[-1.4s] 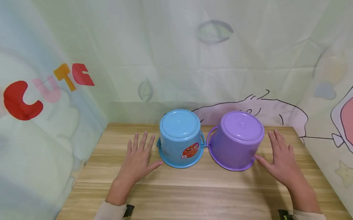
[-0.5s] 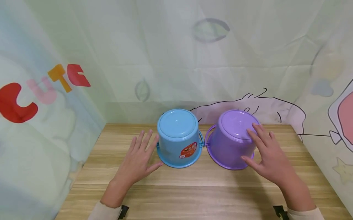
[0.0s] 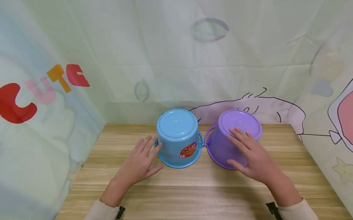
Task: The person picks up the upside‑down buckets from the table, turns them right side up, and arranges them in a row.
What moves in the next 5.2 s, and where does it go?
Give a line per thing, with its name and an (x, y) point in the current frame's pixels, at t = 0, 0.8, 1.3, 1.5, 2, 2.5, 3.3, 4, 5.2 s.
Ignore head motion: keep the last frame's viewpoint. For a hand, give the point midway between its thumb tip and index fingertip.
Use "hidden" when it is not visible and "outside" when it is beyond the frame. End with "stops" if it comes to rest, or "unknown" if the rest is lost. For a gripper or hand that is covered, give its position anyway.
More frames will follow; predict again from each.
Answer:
left hand: (156, 154) (158, 163) (159, 164) (158, 164) (156, 162) (156, 162) (156, 162) (156, 162) (153, 162)
right hand: (221, 148) (197, 160) (193, 162) (191, 160) (190, 159) stops

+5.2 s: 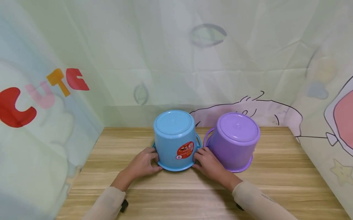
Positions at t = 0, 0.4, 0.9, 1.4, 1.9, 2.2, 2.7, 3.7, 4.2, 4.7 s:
left hand: (153, 166) (152, 165) (152, 165) (149, 166) (149, 165) (148, 163) (146, 161) (147, 160) (147, 157) (148, 151)
right hand: (187, 163) (188, 165) (190, 166) (191, 163) (193, 161) (194, 161) (195, 160) (199, 153) (200, 152) (201, 149)

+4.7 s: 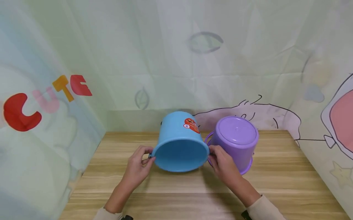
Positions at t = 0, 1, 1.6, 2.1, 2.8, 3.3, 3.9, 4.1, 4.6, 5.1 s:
left hand: (149, 154) (148, 147) (147, 140) (146, 136) (146, 131) (145, 130) (145, 130) (144, 129) (148, 133) (149, 139)
right hand: (201, 152) (202, 141) (200, 134) (197, 129) (195, 123) (192, 124) (190, 125) (189, 127) (192, 134) (190, 139)

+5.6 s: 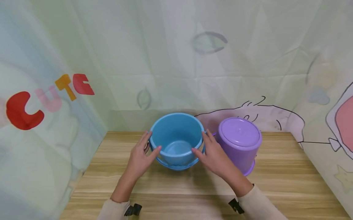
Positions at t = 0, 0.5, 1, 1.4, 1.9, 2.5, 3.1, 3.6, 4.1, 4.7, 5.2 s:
left hand: (151, 139) (150, 135) (150, 133) (149, 132) (148, 131) (153, 130) (170, 141) (187, 154) (198, 165) (205, 169) (205, 169)
right hand: (191, 139) (190, 135) (189, 134) (189, 133) (189, 132) (203, 132) (223, 142) (241, 148) (253, 161) (252, 168) (250, 170)

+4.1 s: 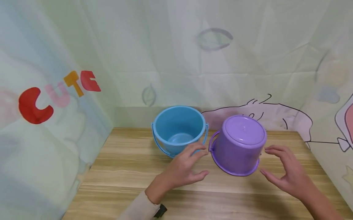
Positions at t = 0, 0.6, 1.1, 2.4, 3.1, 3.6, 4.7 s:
left hand: (201, 162) (208, 166) stops
right hand: (256, 159) (256, 166) (254, 169) (248, 169) stops

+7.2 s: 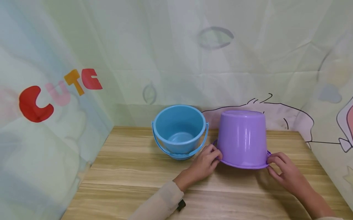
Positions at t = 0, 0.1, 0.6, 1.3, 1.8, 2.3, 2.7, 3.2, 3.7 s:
left hand: (212, 159) (213, 158) (214, 156) (212, 153) (210, 153) (211, 155) (212, 153) (212, 148) (212, 142)
right hand: (259, 164) (260, 163) (264, 158) (265, 159) (266, 161) (266, 161) (268, 159) (271, 156) (274, 149)

